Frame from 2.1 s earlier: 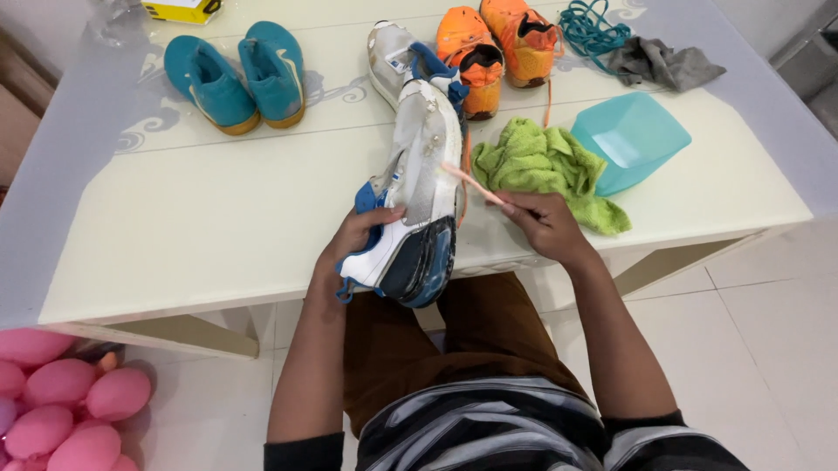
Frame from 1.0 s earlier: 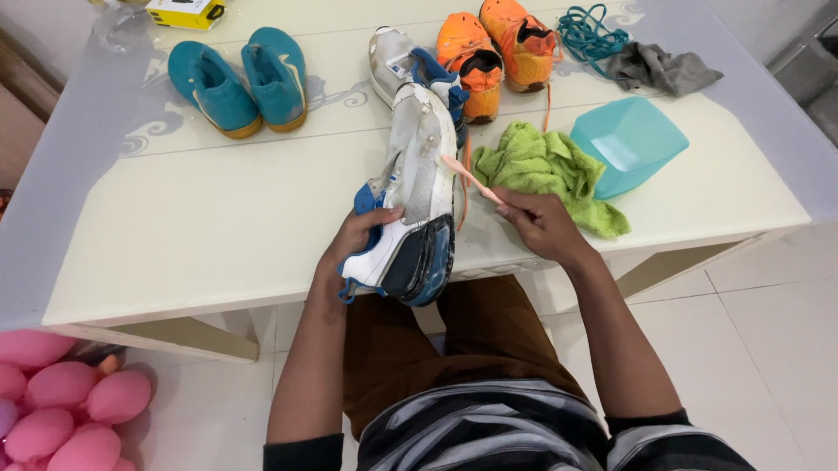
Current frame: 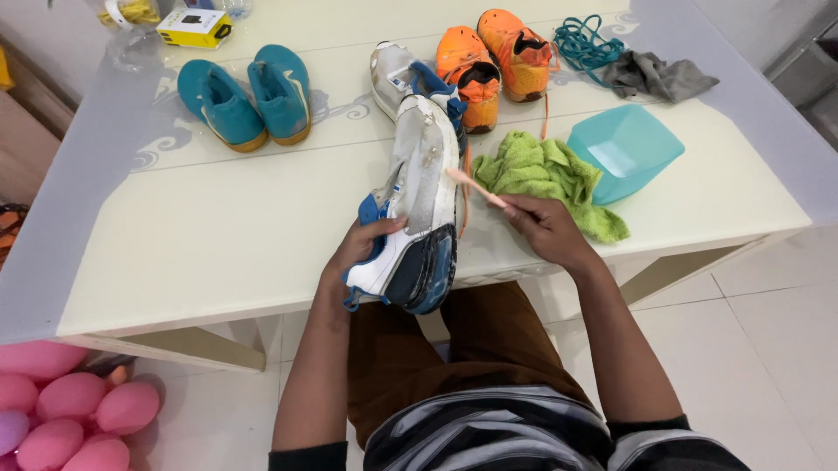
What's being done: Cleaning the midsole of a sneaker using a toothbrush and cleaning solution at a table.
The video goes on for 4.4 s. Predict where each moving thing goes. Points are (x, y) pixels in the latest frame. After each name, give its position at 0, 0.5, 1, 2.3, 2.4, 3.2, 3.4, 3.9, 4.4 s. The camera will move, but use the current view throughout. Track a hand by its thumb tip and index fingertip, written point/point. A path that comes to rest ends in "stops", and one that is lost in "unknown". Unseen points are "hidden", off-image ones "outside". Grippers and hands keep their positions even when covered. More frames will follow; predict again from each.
peach toothbrush: (487, 195) (495, 176) (493, 202) (505, 177) (503, 179) (478, 259) (497, 207) (503, 163) (481, 269)
left hand: (400, 219)/(409, 197) (398, 224)/(408, 204) (406, 233)/(418, 206) stops
right hand: (508, 208)/(495, 198) (518, 198)/(500, 179) (511, 218)/(502, 200) (518, 205)/(516, 185) (519, 207)/(516, 189) (500, 272)/(488, 276) (522, 235)/(513, 219) (520, 184)/(510, 174) (503, 287)/(493, 285)

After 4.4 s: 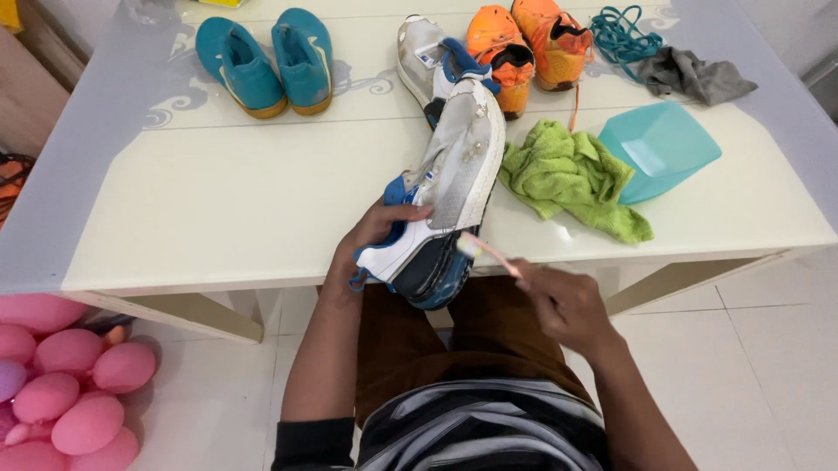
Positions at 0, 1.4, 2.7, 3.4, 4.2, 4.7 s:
peach toothbrush: (503, 260) (714, 141) (691, 155) (713, 143) (667, 132) (518, 107)
left hand: (433, 217)/(439, 176) (432, 210)/(445, 187) (427, 210)/(440, 198) (424, 209)/(432, 201) (412, 214)/(422, 201) (422, 210)/(438, 191)
right hand: (524, 281)/(514, 278) (768, 172)/(737, 143) (741, 135)/(707, 143) (770, 125)/(742, 118) (683, 185)/(676, 154) (532, 139)/(527, 112)

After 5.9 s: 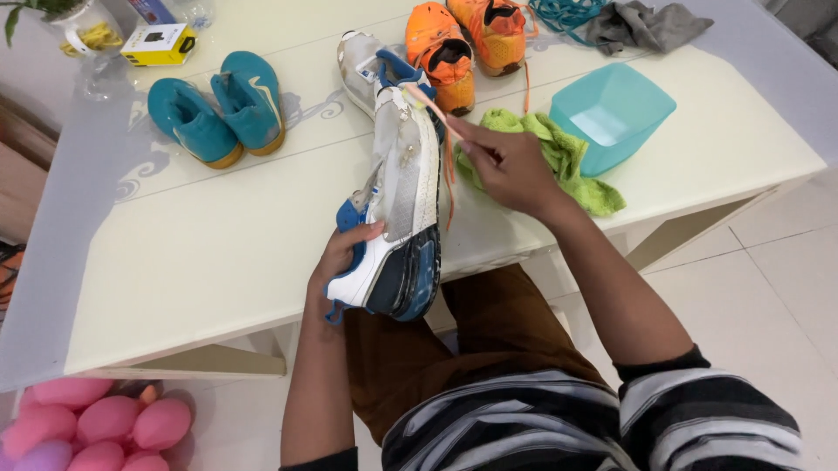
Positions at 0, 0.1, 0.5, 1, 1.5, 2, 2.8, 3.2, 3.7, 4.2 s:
white, grey and blue sneaker: (399, 212) (399, 211) (398, 207) (400, 206) (396, 204) (393, 200) (395, 202) (394, 202) (402, 203) (387, 193)
peach toothbrush: (441, 116) (443, 131) (453, 210) (453, 173) (456, 181) (453, 223) (454, 198) (459, 204) (461, 187) (503, 130)
left hand: (369, 232)/(380, 211) (379, 230)/(392, 205) (384, 228)/(397, 205) (384, 221)/(395, 201) (380, 220)/(387, 203) (379, 220)/(389, 196) (372, 220)/(380, 204) (379, 217)/(388, 200) (372, 221)/(380, 204) (380, 216)/(358, 166)
right hand: (467, 145)/(446, 121) (465, 167)/(449, 143) (478, 245)/(462, 229) (467, 191)/(453, 174) (467, 195)/(455, 186) (461, 221)/(455, 224) (469, 204)/(459, 202) (472, 204)/(463, 201) (480, 191)/(466, 191) (493, 156)/(481, 168)

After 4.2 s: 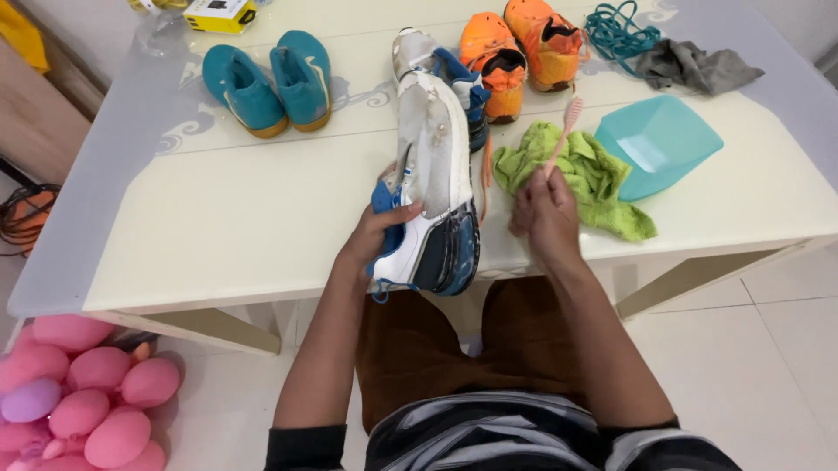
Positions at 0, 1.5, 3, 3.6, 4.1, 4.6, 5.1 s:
white, grey and blue sneaker: (432, 190) (441, 197) (449, 206) (452, 208) (445, 202) stops
peach toothbrush: (558, 147) (530, 155) (541, 140) (509, 179) (504, 208) (503, 195) (501, 217)
left hand: (424, 210)/(407, 160) (438, 177)/(456, 165) (445, 180)/(464, 178) (440, 173)/(454, 173) (446, 171)/(464, 173) stops
right hand: (543, 170)/(529, 180) (535, 176)/(515, 174) (547, 163)/(550, 146) (518, 201)/(510, 184) (509, 215)/(498, 209) (512, 209)/(500, 198) (504, 225)/(494, 218)

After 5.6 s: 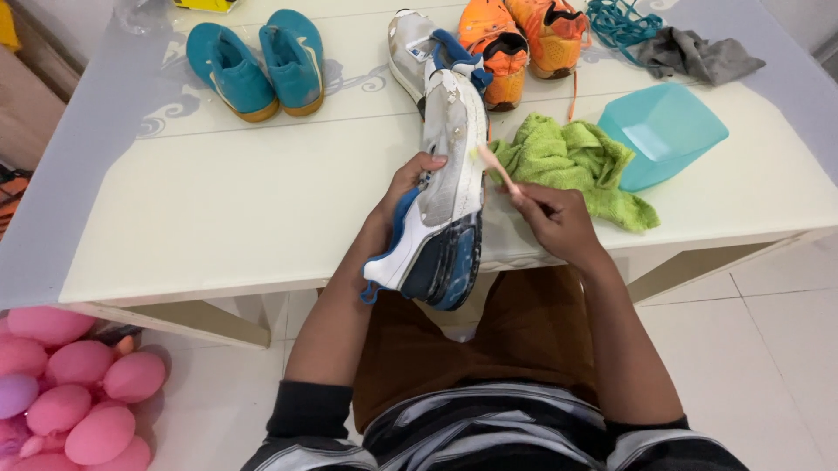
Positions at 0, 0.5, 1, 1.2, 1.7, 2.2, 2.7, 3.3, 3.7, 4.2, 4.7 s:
peach toothbrush: (508, 181) (505, 210) (506, 191) (508, 193) (509, 194) (507, 193) (507, 193) (506, 200) (506, 189) (508, 190) (501, 206)
left hand: (446, 158)/(465, 161) (443, 157)/(461, 160) (445, 158)/(463, 163) (445, 158)/(463, 163) (449, 163)/(468, 167) (432, 151)/(448, 153) (448, 161)/(468, 166) stops
right hand: (515, 200)/(503, 193) (507, 217)/(496, 209) (515, 203)/(498, 194) (511, 205)/(500, 197) (518, 207)/(505, 201) (513, 206)/(502, 200) (514, 205)/(500, 199) (510, 212)/(501, 202) (513, 203)/(504, 191) (513, 202)/(503, 192) (505, 215)/(499, 207)

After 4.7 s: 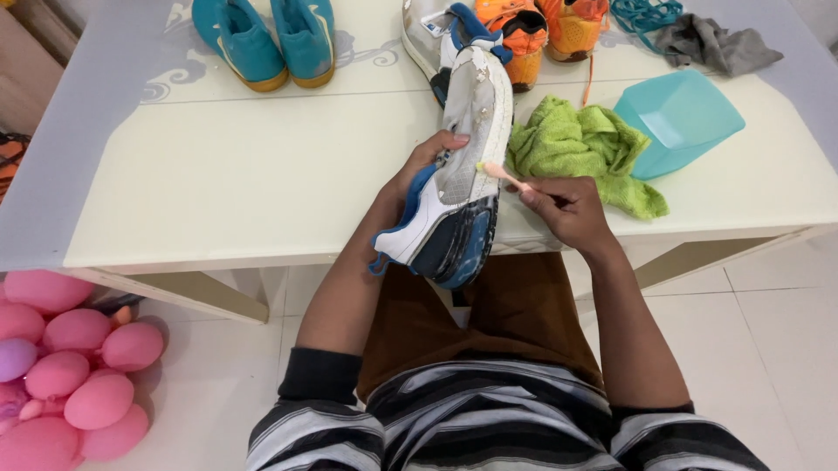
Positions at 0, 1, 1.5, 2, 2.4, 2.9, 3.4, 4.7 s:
peach toothbrush: (516, 183) (521, 171) (525, 163) (525, 163) (525, 163) (526, 163) (525, 159) (519, 184)
right hand: (519, 193)/(514, 184) (526, 184)/(518, 173) (530, 177)/(519, 168) (532, 178)/(519, 168) (530, 178)/(518, 169) (531, 177)/(519, 169) (530, 175)/(519, 167) (522, 194)/(514, 186)

